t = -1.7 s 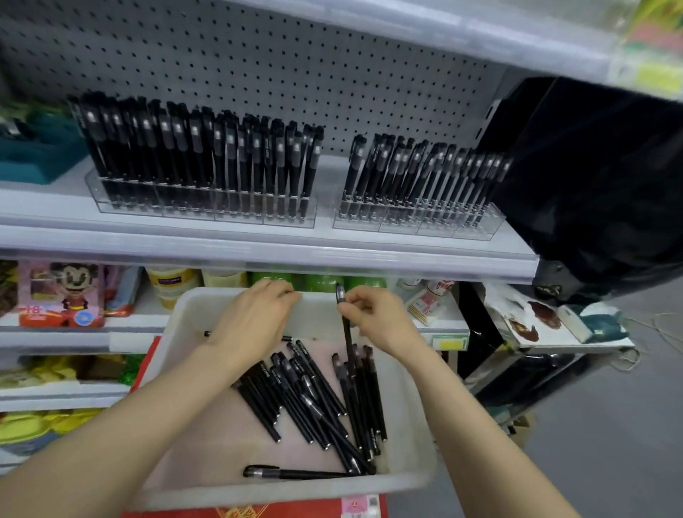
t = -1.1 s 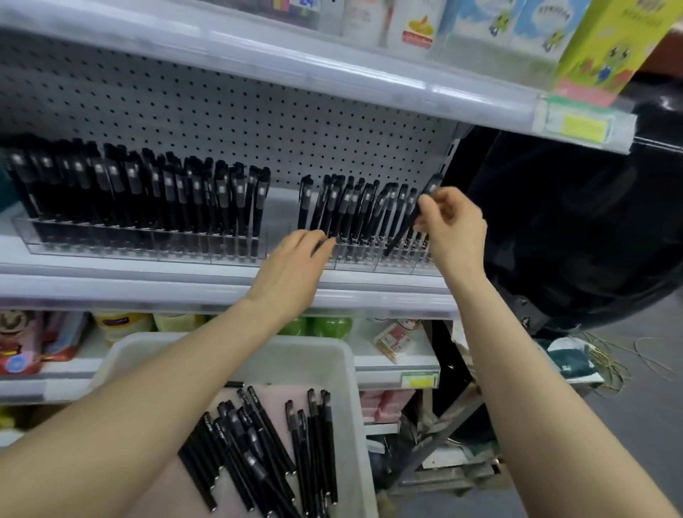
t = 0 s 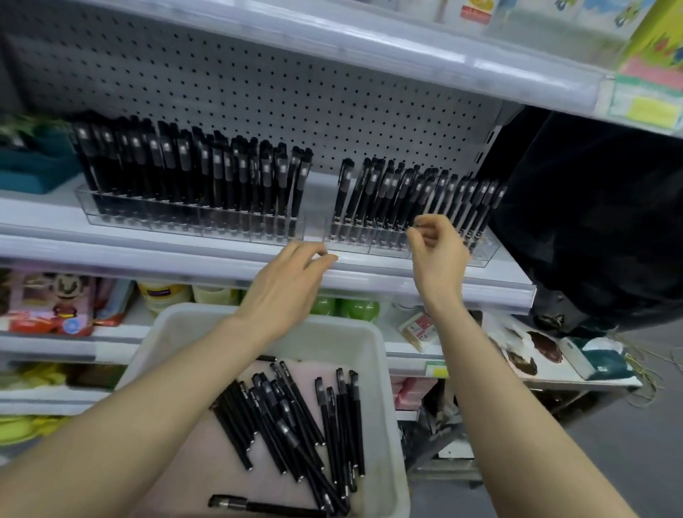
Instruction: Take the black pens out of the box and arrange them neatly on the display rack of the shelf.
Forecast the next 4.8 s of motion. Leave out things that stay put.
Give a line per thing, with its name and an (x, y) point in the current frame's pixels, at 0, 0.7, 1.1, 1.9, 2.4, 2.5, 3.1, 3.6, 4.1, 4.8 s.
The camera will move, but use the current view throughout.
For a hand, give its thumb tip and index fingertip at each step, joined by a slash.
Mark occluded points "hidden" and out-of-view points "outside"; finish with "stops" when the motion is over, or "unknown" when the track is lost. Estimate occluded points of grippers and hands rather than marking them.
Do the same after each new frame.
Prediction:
black pen: hidden (297, 408) (296, 410) (458, 212) (435, 204) (435, 204) hidden hidden hidden hidden
black pen: hidden hidden hidden hidden hidden hidden (323, 424) (318, 431) (313, 412) (467, 229)
left hand: (310, 285)/(329, 257) (255, 346)/(276, 311) (254, 347)/(276, 311) (340, 256)/(367, 219) (339, 257)/(361, 222) (340, 257)/(362, 221) (292, 297)/(309, 273) (249, 343)/(270, 311) (251, 342)/(270, 311) (349, 258)/(372, 224)
right hand: (413, 229)/(416, 220) (285, 382)/(296, 379) (287, 386)/(292, 383) (468, 194)/(476, 193) (433, 198)/(436, 194) (433, 199)/(435, 197) (393, 253)/(394, 247) (315, 379)/(325, 376) (308, 364)/(319, 365) (486, 200)/(483, 202)

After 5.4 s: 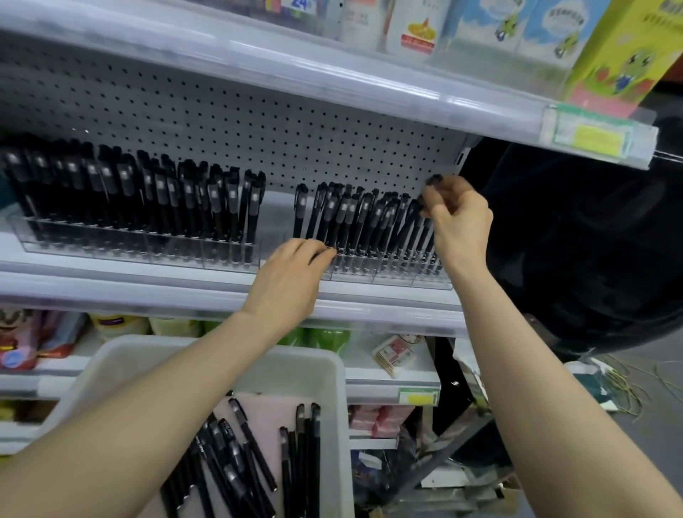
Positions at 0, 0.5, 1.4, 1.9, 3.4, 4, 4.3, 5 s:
black pen: (419, 216) (404, 228) hidden hidden hidden hidden hidden hidden
black pen: (253, 442) (253, 442) (253, 442) (264, 442) (416, 232) hidden hidden hidden
left hand: (308, 280)/(328, 248) (307, 284)/(327, 251) (204, 363)/(225, 329) (197, 382)/(220, 343) (313, 282)/(333, 251) (280, 299)/(303, 268) (217, 363)/(238, 334) (201, 383)/(224, 343)
right hand: (431, 185)/(435, 179) (406, 216)/(408, 213) (271, 366)/(265, 368) (248, 428)/(252, 420) (410, 233)/(410, 236) (401, 267)/(405, 247) (312, 337)/(307, 327) (263, 437)/(279, 436)

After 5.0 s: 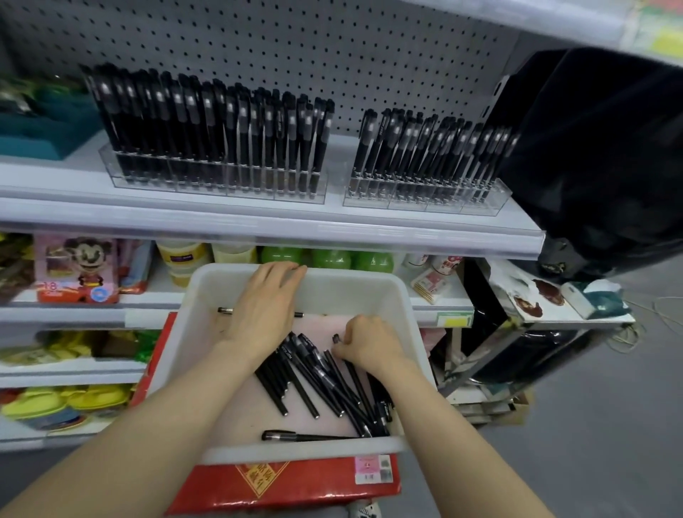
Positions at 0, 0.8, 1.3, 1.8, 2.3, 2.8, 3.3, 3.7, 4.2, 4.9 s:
black pen: (354, 377) (493, 178) (501, 141) (484, 158) hidden hidden hidden hidden hidden hidden
black pen: hidden hidden hidden hidden hidden hidden (346, 352) (361, 245) (412, 211) (500, 148)
left hand: (283, 302)/(299, 268) (385, 208)/(403, 179) (385, 208)/(402, 180) (385, 209)/(403, 180) (344, 240)/(364, 215) (269, 296)/(284, 264) (277, 296)/(289, 264) (346, 268)/(340, 269) (384, 213)/(390, 177) (366, 208)/(384, 178)
right hand: (338, 345)/(350, 345) (504, 160)/(503, 161) (512, 123)/(509, 119) (483, 152)/(483, 149) (441, 200)/(439, 196) (326, 330)/(329, 329) (327, 313)/(335, 316) (387, 219)/(384, 224) (413, 215)/(410, 210) (505, 140)/(504, 139)

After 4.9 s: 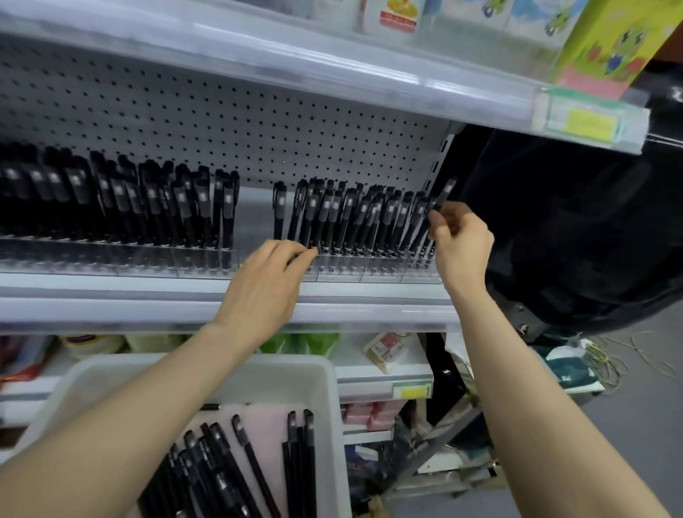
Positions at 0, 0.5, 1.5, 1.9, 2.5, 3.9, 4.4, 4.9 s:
black pen: (256, 466) (256, 466) (261, 466) (260, 419) (433, 257) (426, 226) hidden hidden
left hand: (287, 284)/(306, 251) (284, 291)/(301, 254) (169, 403)/(186, 353) (174, 403)/(192, 357) (323, 288)/(342, 249) (301, 301)/(318, 265) (150, 392)/(168, 356) (155, 400)/(171, 353)
right hand: (437, 209)/(438, 207) (423, 243)/(428, 233) (242, 450)/(248, 438) (252, 398)/(258, 388) (441, 239)/(441, 242) (414, 256)/(422, 239) (251, 399)/(246, 395) (217, 447)/(228, 438)

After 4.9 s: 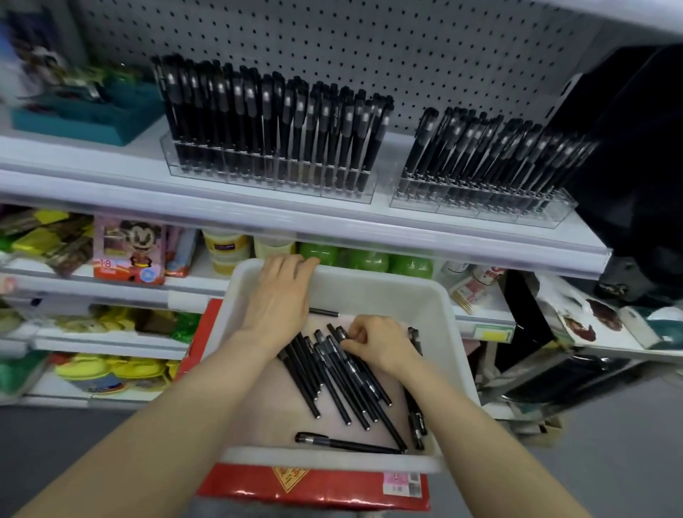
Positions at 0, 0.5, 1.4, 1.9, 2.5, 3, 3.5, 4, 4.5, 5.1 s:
black pen: (364, 365) (393, 298) (611, 156) (576, 167) hidden hidden hidden hidden hidden hidden
black pen: (320, 312) (320, 312) (320, 312) (320, 312) (320, 312) (303, 308) (338, 325) (364, 303) (533, 207) (625, 151)
left hand: (298, 297)/(310, 261) (325, 286)/(337, 258) (468, 216)/(490, 186) (469, 216)/(492, 185) (357, 255)/(373, 235) (265, 293)/(288, 257) (268, 291)/(290, 248) (268, 300)/(289, 257) (398, 255)/(425, 230) (508, 216)/(531, 186)
right hand: (343, 342)/(349, 338) (392, 278)/(392, 269) (635, 137)/(630, 136) (579, 166)/(575, 166) (474, 233)/(468, 228) (341, 315)/(324, 308) (364, 316)/(352, 311) (363, 299)/(359, 291) (523, 197)/(527, 198) (630, 139)/(627, 138)

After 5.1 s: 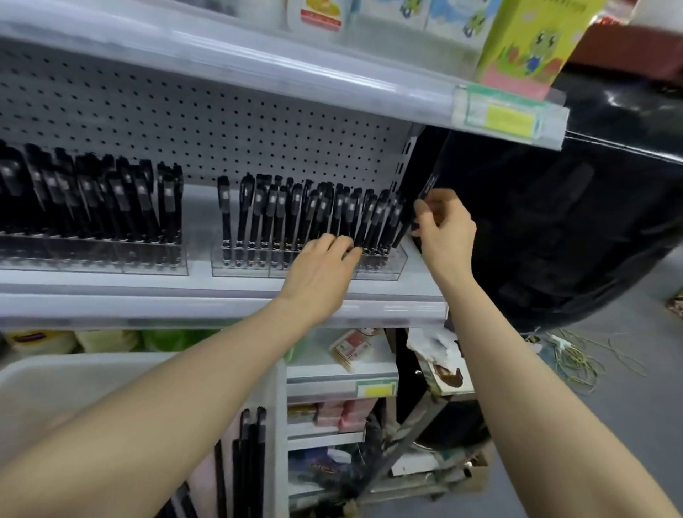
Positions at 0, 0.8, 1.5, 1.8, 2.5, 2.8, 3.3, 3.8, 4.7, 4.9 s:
black pen: (416, 210) (400, 229) hidden hidden hidden hidden hidden hidden hidden hidden
black pen: outside outside outside outside outside (179, 416) (271, 245) (232, 198) (223, 219) (223, 219)
bunch of black pens: (179, 504) (179, 504) (143, 497) (167, 485) (197, 472) stops
left hand: (341, 275)/(357, 244) (291, 287)/(310, 251) (87, 381)/(116, 338) (81, 384)/(115, 337) (82, 388)/(115, 338) (89, 384)/(120, 342) (195, 283)/(216, 250) (188, 286)/(214, 247) (149, 369)/(167, 334) (139, 389)/(159, 344)
right hand: (422, 199)/(423, 197) (395, 249)/(408, 230) (95, 499)/(78, 472) (103, 494)/(110, 470) outside/(149, 514) (176, 410)/(180, 410) (276, 233)/(279, 238) (231, 195)/(238, 194) (203, 345)/(201, 351) (206, 412)/(222, 416)

